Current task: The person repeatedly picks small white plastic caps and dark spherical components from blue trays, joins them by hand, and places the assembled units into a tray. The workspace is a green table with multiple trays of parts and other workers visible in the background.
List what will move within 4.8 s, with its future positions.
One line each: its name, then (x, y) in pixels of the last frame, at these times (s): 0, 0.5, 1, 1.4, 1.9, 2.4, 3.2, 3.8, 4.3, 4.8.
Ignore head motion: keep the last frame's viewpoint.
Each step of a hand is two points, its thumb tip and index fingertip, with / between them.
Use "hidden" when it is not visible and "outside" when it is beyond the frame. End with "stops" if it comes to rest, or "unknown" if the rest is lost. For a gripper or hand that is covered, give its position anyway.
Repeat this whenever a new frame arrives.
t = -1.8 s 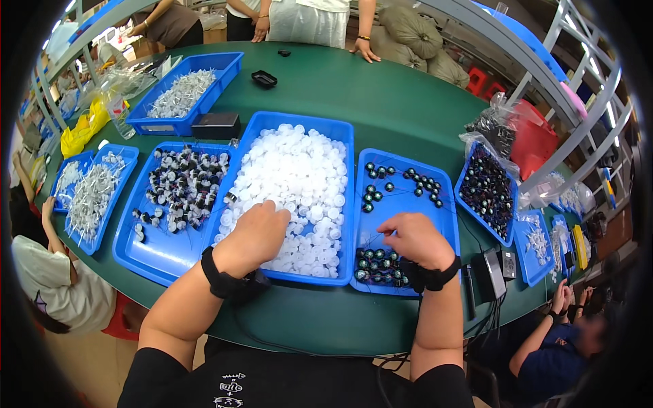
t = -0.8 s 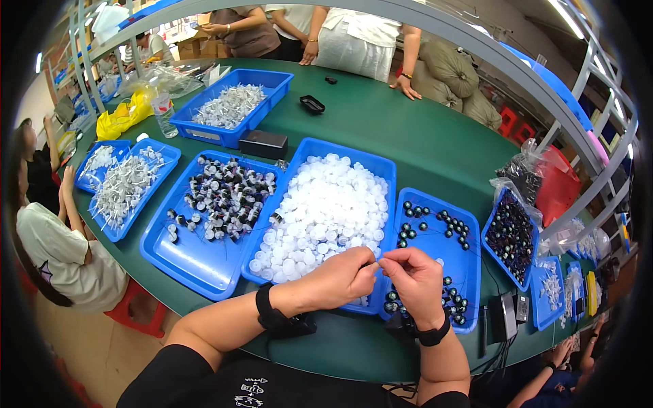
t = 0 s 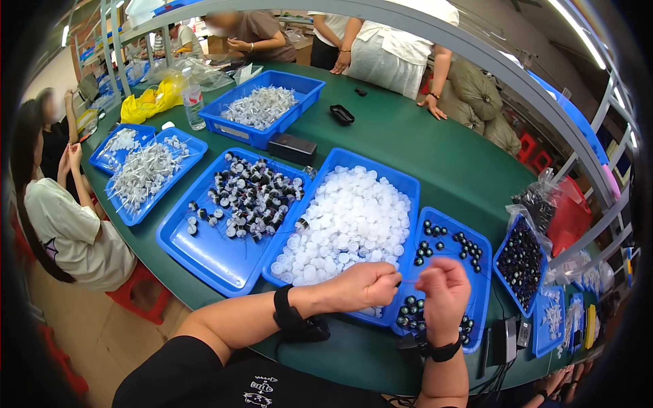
small white plastic cap: hidden hidden (376, 259) (383, 263) (387, 274) stops
left hand: (397, 280)/(381, 290) (401, 284)/(388, 298) (384, 265)/(389, 252) (381, 272)/(391, 255) (384, 281)/(392, 266) (388, 280)/(393, 269) (386, 274)/(392, 269) (389, 282)/(393, 275) (388, 275)/(392, 270) (386, 269)/(392, 269)
right hand: (430, 268)/(429, 263) (409, 285)/(412, 278) (412, 271)/(407, 269) (406, 276)/(408, 275) (403, 280)/(405, 280) (403, 279)/(405, 281) (405, 279)/(406, 280) (402, 280)/(405, 282) (403, 280)/(408, 277) (405, 278)/(406, 275)

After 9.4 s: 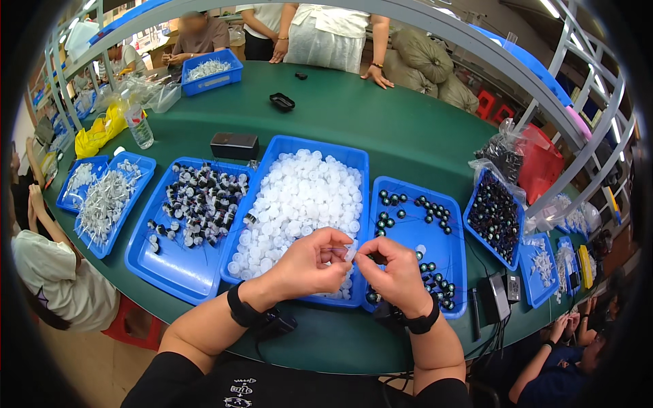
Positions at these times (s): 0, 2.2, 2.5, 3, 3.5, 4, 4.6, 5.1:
dark spherical component with wires: hidden (371, 262) (370, 265) (358, 251) (357, 255) (357, 259) (357, 264) (357, 255)
small white plastic cap: (350, 253) (360, 261) (360, 265) (350, 253) (349, 256) (349, 258) (350, 263) (349, 256)
left hand: (347, 262)/(352, 252) (347, 265)/(350, 272) (347, 270)/(350, 279) (338, 264)/(339, 269) (340, 264)/(339, 272) (341, 264)/(340, 272) (343, 271)/(337, 277) (343, 264)/(338, 269)
right hand: (359, 258)/(360, 256) (355, 270)/(357, 252) (356, 275)/(359, 256) (357, 264)/(354, 239) (356, 266)/(352, 245) stops

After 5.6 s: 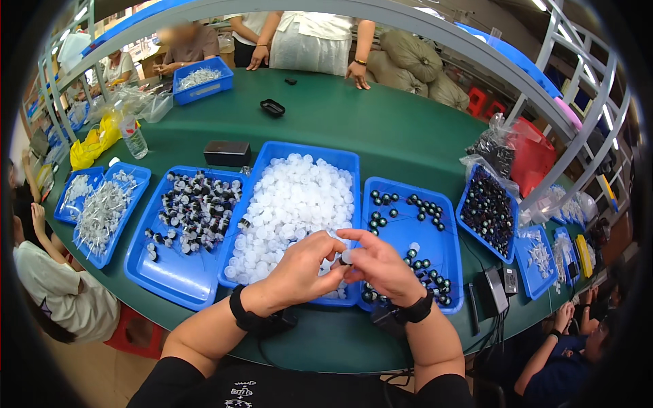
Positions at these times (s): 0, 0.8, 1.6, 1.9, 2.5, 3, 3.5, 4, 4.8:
left hand: (339, 268)/(341, 254) (295, 252)/(302, 242) (328, 264)/(323, 253) (329, 249)/(328, 239) (349, 263)/(354, 265) (349, 263)/(350, 272) (357, 262)/(353, 273) (352, 252)/(341, 270) (347, 253)/(359, 233)
right hand: (349, 252)/(337, 237) (416, 247)/(422, 238) (378, 277)/(380, 269) (395, 242)/(387, 232) (354, 260)/(353, 253) (384, 243)/(384, 244) (358, 260)/(355, 257) (358, 259)/(356, 257) (379, 247)/(377, 239)

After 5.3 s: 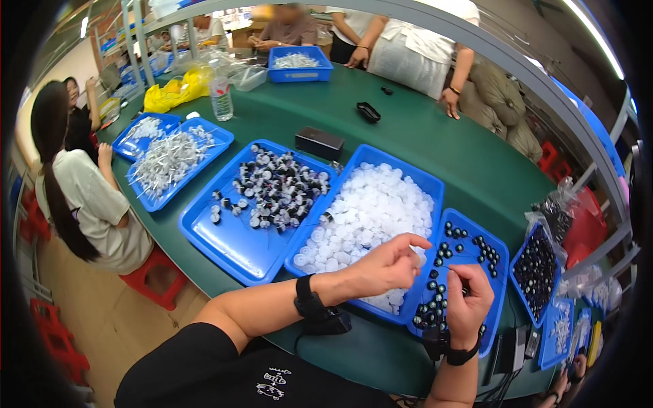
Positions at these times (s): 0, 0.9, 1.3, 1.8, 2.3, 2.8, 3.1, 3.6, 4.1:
small white plastic cap: (419, 254) (414, 265) (416, 268) (413, 274) (411, 276) stops
left hand: (414, 271)/(430, 250) (410, 266)/(421, 259) (412, 268)/(422, 261) (405, 273)/(419, 269) (405, 276)/(416, 273) (407, 278)/(417, 273) (409, 280)/(417, 272) (406, 278)/(412, 273) (403, 280)/(411, 274)
right hand: (447, 274)/(449, 269) (431, 276)/(433, 275) (432, 276)/(433, 276) (429, 277)/(430, 275) (427, 278)/(432, 281) (426, 283)/(430, 277) (426, 281)/(432, 281) (420, 281)/(423, 280) (423, 282)/(426, 281)

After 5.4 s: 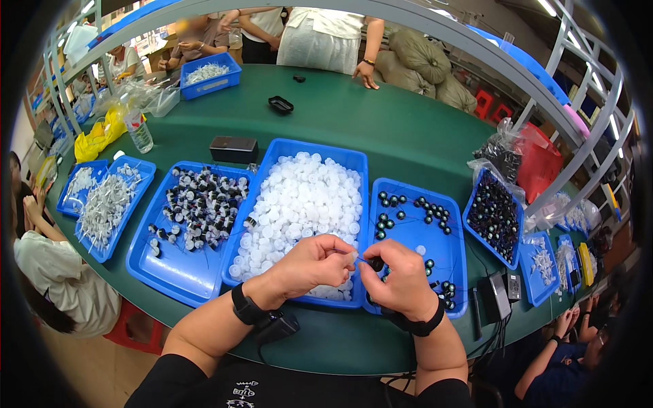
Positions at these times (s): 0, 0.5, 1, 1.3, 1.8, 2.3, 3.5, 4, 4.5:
dark spherical component with wires: (375, 263) (374, 265) (373, 258) (379, 262) (360, 259) (360, 258) (360, 255) (349, 264) hidden
left hand: (351, 259)/(355, 255) (348, 263)/(351, 257) (347, 259)/(351, 255) (346, 260)/(352, 256) (342, 264)/(338, 271) (344, 266)/(342, 274) (346, 268)/(345, 272) (354, 272)/(355, 255) (271, 211)/(267, 194)
right hand: (366, 264)/(368, 259) (365, 263)/(368, 262) (363, 268)/(364, 252) (364, 264)/(366, 249) (352, 271)/(357, 248) (355, 270)/(356, 250) (361, 267)/(357, 247) (356, 256)/(344, 243) (395, 255)/(395, 245)

